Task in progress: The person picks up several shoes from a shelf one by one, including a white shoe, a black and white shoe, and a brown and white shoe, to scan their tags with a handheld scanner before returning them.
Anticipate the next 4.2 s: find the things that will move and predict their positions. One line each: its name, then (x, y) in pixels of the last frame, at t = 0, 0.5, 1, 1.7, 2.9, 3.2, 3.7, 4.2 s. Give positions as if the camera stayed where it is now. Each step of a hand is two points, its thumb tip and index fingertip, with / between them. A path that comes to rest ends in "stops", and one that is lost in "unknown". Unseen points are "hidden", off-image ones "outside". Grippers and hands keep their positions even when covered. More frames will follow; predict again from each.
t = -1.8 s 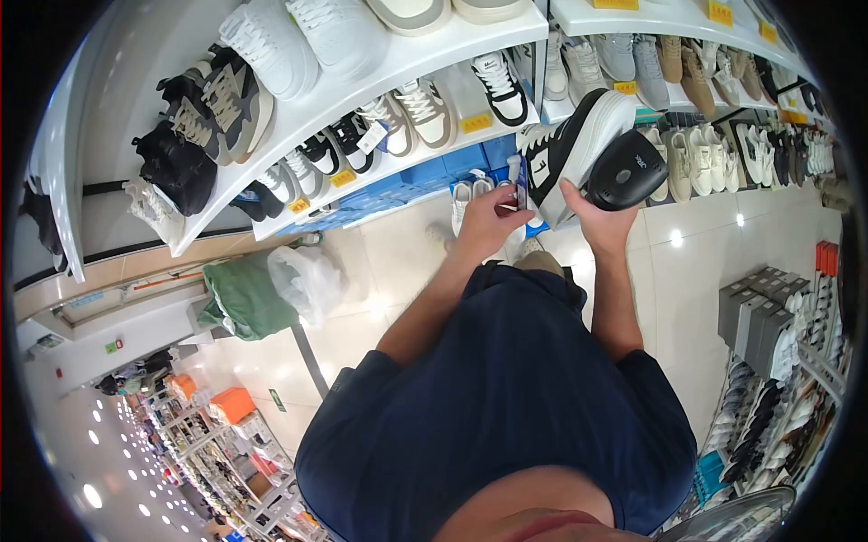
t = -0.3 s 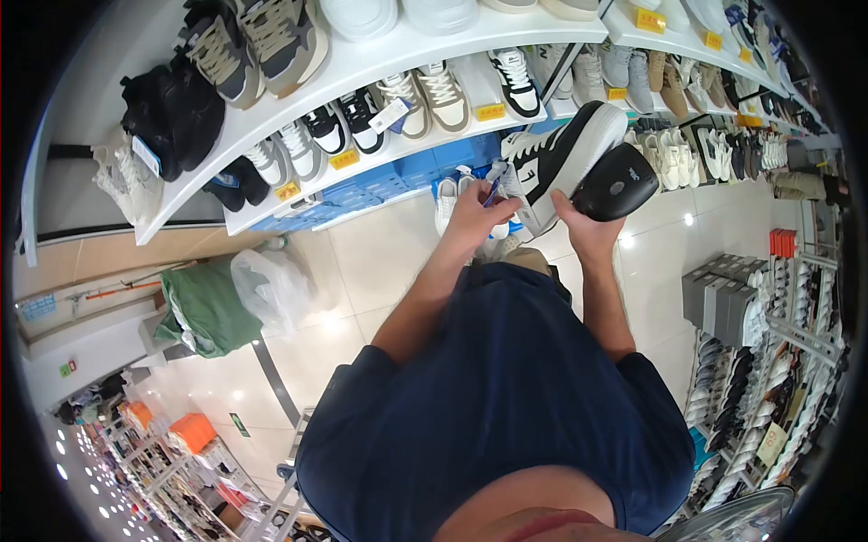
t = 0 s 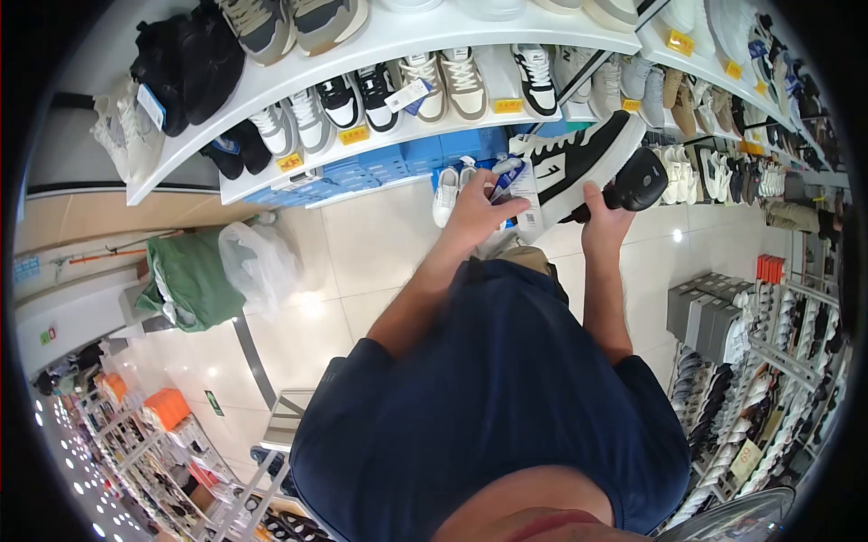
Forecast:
black handheld barcode scanner: (637, 182) (630, 187) (624, 185) (614, 173) (597, 177) (571, 189) (580, 194) (616, 181)
black and white sneaker with tags: (572, 169) (561, 191) (558, 191) (551, 182) (500, 161) (472, 146) (474, 172) (533, 223)
left hand: (524, 203)/(502, 190) (522, 216)/(492, 177) (521, 221)/(497, 187) (515, 219)/(516, 196) (458, 177)/(477, 168) (425, 171)/(461, 155) (455, 187)/(456, 180) (489, 243)/(488, 220)
right hand: (583, 185)/(609, 163) (600, 186)/(605, 167) (602, 183)/(590, 164) (589, 177)/(578, 158) (594, 181)/(573, 168) (557, 209)/(550, 197) (565, 214)/(556, 212) (611, 189)/(594, 172)

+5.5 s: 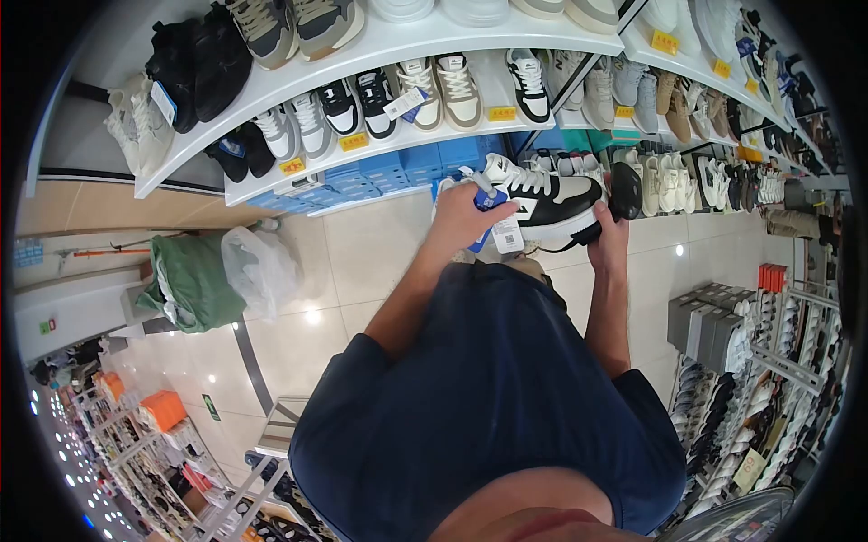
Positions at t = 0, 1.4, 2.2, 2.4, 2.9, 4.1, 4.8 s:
black handheld barcode scanner: (624, 191) (585, 180) (546, 189) (616, 152) (556, 193) (580, 179) (590, 166)
black and white sneaker with tags: (541, 201) (521, 191) (524, 149) (524, 164) (511, 206) (527, 146) (517, 80)
left hand: (515, 207)/(491, 200) (499, 198)/(486, 164) (495, 155)/(483, 163) (499, 157)/(483, 163) (505, 177)/(481, 165) (526, 145)/(511, 107) (513, 58)/(504, 44)
right hand: (596, 202)/(607, 176) (569, 187)/(568, 189) (546, 218)/(548, 222) (601, 158)/(595, 152) (553, 208)/(541, 198) (551, 193)/(560, 176) (573, 176)/(579, 172)

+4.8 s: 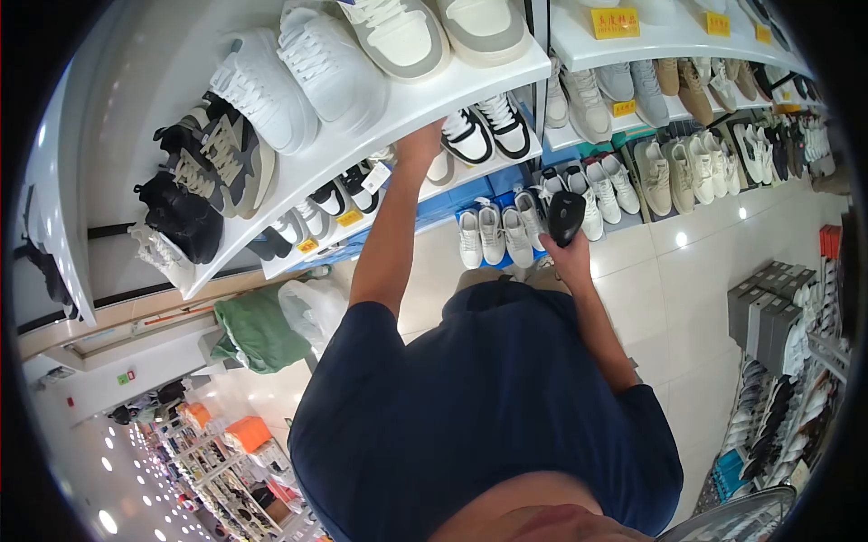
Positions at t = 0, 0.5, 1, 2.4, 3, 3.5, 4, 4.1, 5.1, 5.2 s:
black handheld barcode scanner: (564, 217) (591, 220) (589, 215) (608, 217) (622, 192) (622, 285) (588, 303) (582, 303) (605, 244) (609, 226)
black and white sneaker: (503, 125) (503, 125) (503, 125) (511, 127) (532, 232) (509, 295) (463, 358) (457, 364) (486, 281) (500, 278)
left hand: (445, 115)/(431, 101) (443, 101)/(439, 90) (446, 101)/(441, 92) (521, 151)/(522, 155) (490, 289)/(497, 274) (445, 307)/(433, 276) (397, 376)/(365, 345) (392, 387)/(360, 357) (395, 289)/(418, 275) (428, 308)/(444, 283)
right hand: (541, 237)/(553, 226) (571, 238)/(582, 231) (573, 234)/(582, 224) (591, 236)/(598, 230) (607, 216)/(599, 199) (587, 333)/(605, 246) (583, 325)/(556, 270) (578, 324)/(550, 274) (581, 255)/(586, 227) (585, 237)/(588, 214)

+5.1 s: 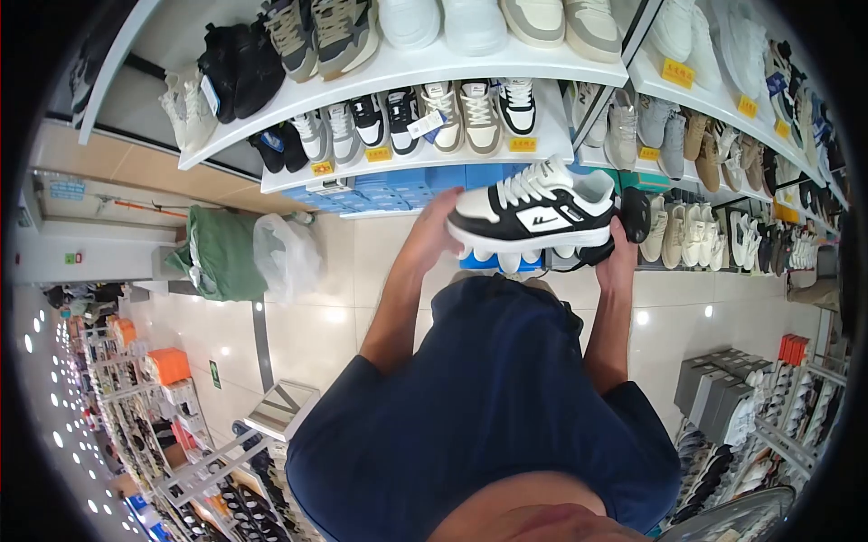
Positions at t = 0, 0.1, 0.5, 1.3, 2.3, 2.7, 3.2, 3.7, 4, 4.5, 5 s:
black handheld barcode scanner: (633, 215) (635, 209) (615, 187) (627, 233) (617, 224) (611, 218) (602, 215) (590, 223) (573, 227) (571, 184) (537, 188)
black and white sneaker: (533, 211) (541, 217) (549, 186) (560, 129) stops
brown and white sneaker: (479, 117) (479, 117) (479, 117) (479, 117) (479, 117) (479, 117) (479, 117) (483, 119) (475, 139) (473, 206) (431, 216)
left hand: (448, 189)/(467, 191) (472, 218)/(482, 211) (532, 236)/(537, 236) (564, 147)/(559, 149) (541, 109)/(511, 92) (539, 114)/(514, 95) (491, 149)/(476, 157) (479, 123)/(481, 132) (467, 171)/(477, 172) (418, 231)/(436, 244) (383, 230)/(403, 243)
right hand: (614, 217)/(619, 200) (615, 210)/(619, 197) (594, 188)/(594, 186) (608, 236)/(607, 239) (600, 229)/(600, 233) (594, 224)/(594, 228) (586, 222)/(585, 224) (570, 230)/(572, 233) (551, 235)/(555, 238) (554, 187)/(562, 171) (507, 191)/(523, 171)

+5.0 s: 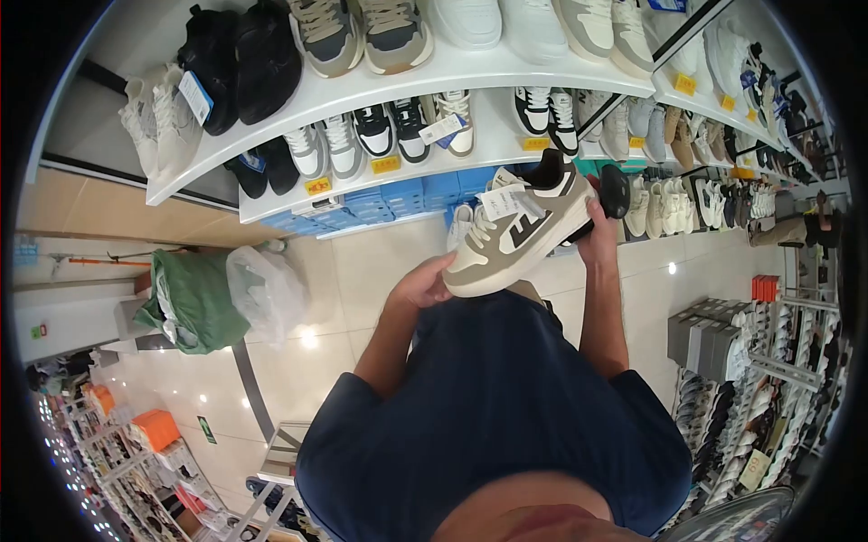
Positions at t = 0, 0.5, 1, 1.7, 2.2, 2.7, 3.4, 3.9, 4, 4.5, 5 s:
black handheld barcode scanner: (612, 194) (581, 207) (565, 221) (572, 233) (588, 227) (591, 219) (581, 211) (561, 222) (556, 222) (554, 198) (594, 201)
brown and white sneaker: (521, 228) (479, 236) (480, 210) (505, 128) (511, 123) (509, 124) (502, 119) stops
brown and white sneaker with tags: (454, 122) (454, 122) (454, 122) (454, 122) (454, 122) (454, 122) (454, 122) (456, 131) (454, 134) (467, 183) (519, 200)
left hand: (453, 247)/(473, 258) (421, 249)/(444, 258) (473, 248)/(480, 245) (507, 151)/(499, 151) (509, 136)/(491, 134) (503, 139)/(479, 142) (459, 144)/(461, 155) (464, 133)/(464, 134) (461, 140)/(460, 139) (430, 230)/(433, 219) (476, 266)/(456, 231)
right hand: (590, 198)/(590, 177) (558, 207)/(559, 191) (540, 224)/(547, 216) (553, 241)/(553, 244) (571, 234)/(571, 239) (576, 227)/(575, 232) (565, 221)/(565, 226) (541, 229)/(543, 234) (534, 230)/(536, 235) (535, 195)/(540, 187) (573, 196)/(567, 183)

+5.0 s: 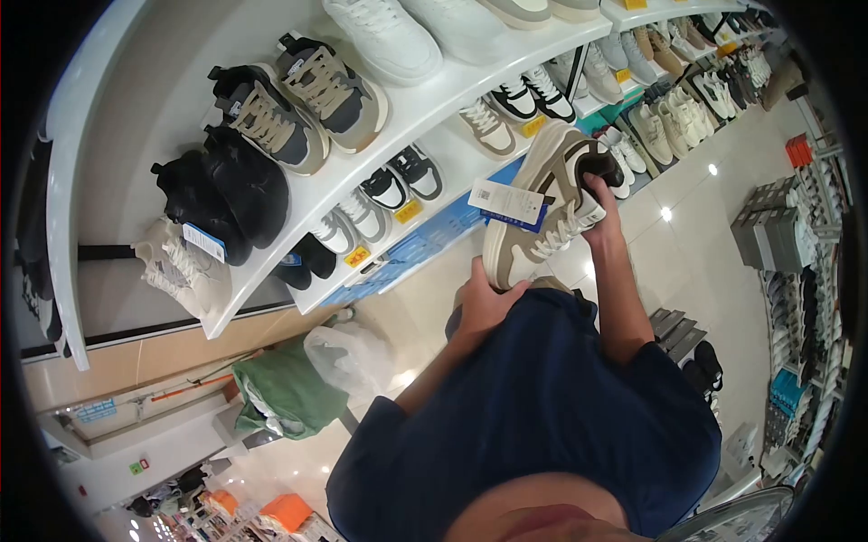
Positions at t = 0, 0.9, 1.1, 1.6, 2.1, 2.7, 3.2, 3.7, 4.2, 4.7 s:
black handheld barcode scanner: (610, 169) (601, 154) (619, 178) (600, 254) (584, 254) (597, 243) (622, 186) (579, 215) (528, 197) (494, 155)
brown and white sneaker with tags: (540, 203) (546, 231) (517, 215) (493, 208) (493, 210) (486, 211) (500, 218) (523, 219) (467, 187) (440, 150)
left hand: (526, 285)/(495, 259) (520, 225)/(539, 211) (493, 221)/(509, 200) (481, 217)/(475, 197) (486, 217)/(473, 200) (480, 219)/(465, 200) (456, 224)/(476, 198) (476, 212)/(497, 199) (488, 197)/(470, 189) (452, 147)/(422, 140)
right hand: (588, 175)/(577, 163) (594, 176)/(585, 170) (605, 207)/(602, 203) (572, 271)/(588, 227) (566, 268)/(573, 238) (582, 271)/(585, 224) (604, 209)/(605, 193) (576, 245)/(562, 223) (522, 230)/(522, 206) (487, 176)/(490, 161)

